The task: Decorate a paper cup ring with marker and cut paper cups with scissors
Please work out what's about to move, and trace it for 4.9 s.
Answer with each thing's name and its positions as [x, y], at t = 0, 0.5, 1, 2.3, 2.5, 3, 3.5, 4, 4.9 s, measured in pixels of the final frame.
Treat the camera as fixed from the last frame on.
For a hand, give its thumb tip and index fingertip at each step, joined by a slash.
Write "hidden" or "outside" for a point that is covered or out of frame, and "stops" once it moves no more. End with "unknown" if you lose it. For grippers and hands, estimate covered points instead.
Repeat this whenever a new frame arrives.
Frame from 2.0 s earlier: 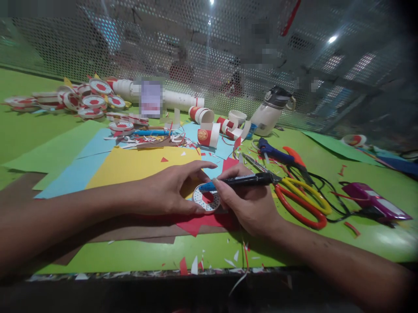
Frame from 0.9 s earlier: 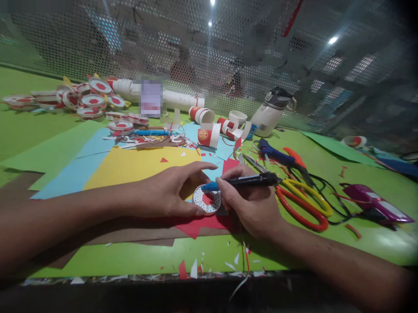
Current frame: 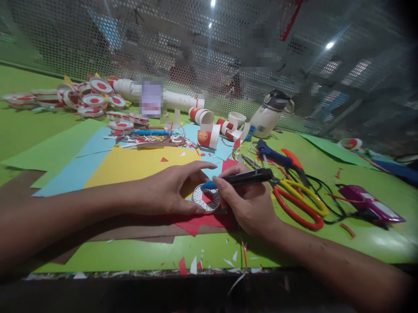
blue and black marker: [238, 180] [248, 175] [240, 174] [238, 182] [238, 182] [247, 177] [242, 177] [239, 177] [260, 176]
right hand: [216, 179]/[223, 185] [224, 177]/[226, 175] [226, 177]/[223, 181] [218, 185]/[220, 186] [219, 185]/[220, 188] [228, 179]/[229, 183] [225, 179]/[226, 186] [223, 179]/[224, 187] [232, 176]/[237, 185]

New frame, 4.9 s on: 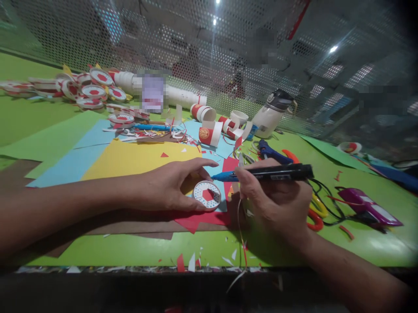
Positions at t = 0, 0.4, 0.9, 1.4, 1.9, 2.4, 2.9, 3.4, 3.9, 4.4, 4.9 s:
blue and black marker: [263, 174] [248, 174] [243, 174] [243, 174] [241, 174] [259, 171] [246, 175] [242, 176] [240, 178] [239, 182] [251, 177]
right hand: [233, 173]/[238, 182] [228, 174]/[234, 189] [224, 173]/[229, 187] [224, 174]/[229, 188] [222, 173]/[231, 190] [234, 167]/[242, 186] [226, 174]/[232, 189] [223, 175]/[229, 191] [220, 178]/[226, 190] [217, 181]/[221, 188] [230, 173]/[233, 183]

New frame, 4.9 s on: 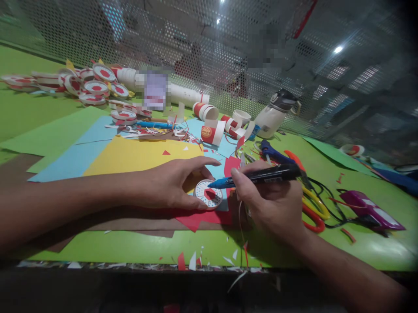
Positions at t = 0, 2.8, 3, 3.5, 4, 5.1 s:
blue and black marker: [254, 177] [281, 104] [301, 110] [249, 163] [255, 163] [241, 173]
right hand: [233, 173]/[236, 182] [290, 92]/[291, 94] [316, 87]/[303, 104] [253, 137]/[253, 157] [247, 156]/[249, 167] [226, 170]/[230, 175]

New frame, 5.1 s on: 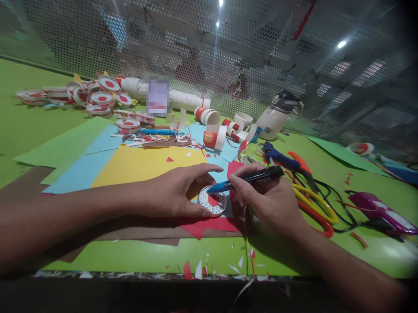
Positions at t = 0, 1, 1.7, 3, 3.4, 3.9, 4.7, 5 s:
blue and black marker: [245, 180] [245, 186] [251, 182] [243, 185] [247, 184] [269, 180] [250, 183] [248, 184]
right hand: [229, 177]/[234, 181] [226, 186]/[231, 188] [233, 178]/[236, 183] [220, 186]/[229, 191] [225, 185]/[236, 189] [245, 174]/[252, 183] [229, 182]/[233, 184] [225, 186]/[229, 185]

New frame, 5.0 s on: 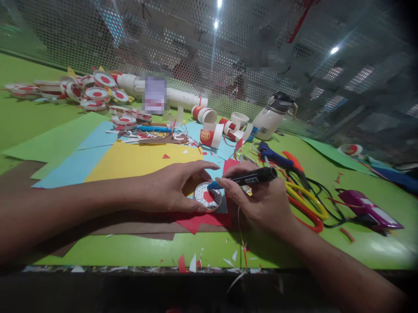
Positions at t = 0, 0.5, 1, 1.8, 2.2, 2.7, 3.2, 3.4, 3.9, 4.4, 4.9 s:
blue and black marker: [242, 179] [263, 176] [250, 176] [242, 179] [240, 179] [240, 176] [259, 170] [252, 173] [246, 177] [241, 178] [239, 177]
right hand: [220, 181]/[224, 181] [238, 170]/[242, 176] [230, 176]/[232, 178] [223, 178]/[228, 182] [220, 180]/[225, 182] [220, 177]/[229, 189] [236, 166]/[240, 176] [236, 169]/[239, 177] [227, 175]/[232, 181] [222, 178]/[228, 182] [218, 177]/[231, 191]

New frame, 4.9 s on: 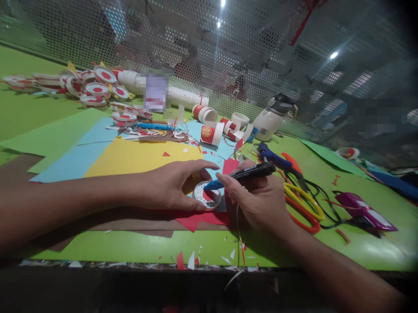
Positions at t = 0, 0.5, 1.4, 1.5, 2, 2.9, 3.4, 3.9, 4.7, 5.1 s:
blue and black marker: [239, 177] [251, 175] [243, 176] [243, 176] [239, 171] [248, 175] [242, 176] [240, 174] [242, 179] [256, 175]
left hand: [211, 208]/[223, 175] [209, 209]/[222, 172] [212, 207]/[223, 174] [212, 208]/[223, 176] [212, 208]/[227, 184] [211, 210]/[221, 174] [211, 211]/[221, 175] [212, 211]/[223, 176] [211, 210]/[221, 175] [211, 211]/[219, 170]
right hand: [218, 176]/[230, 190] [231, 171]/[240, 186] [223, 175]/[232, 186] [222, 173]/[231, 186] [220, 167]/[231, 185] [229, 169]/[240, 188] [223, 174]/[233, 189] [221, 173]/[228, 183] [221, 177]/[228, 184] [237, 166]/[243, 177]

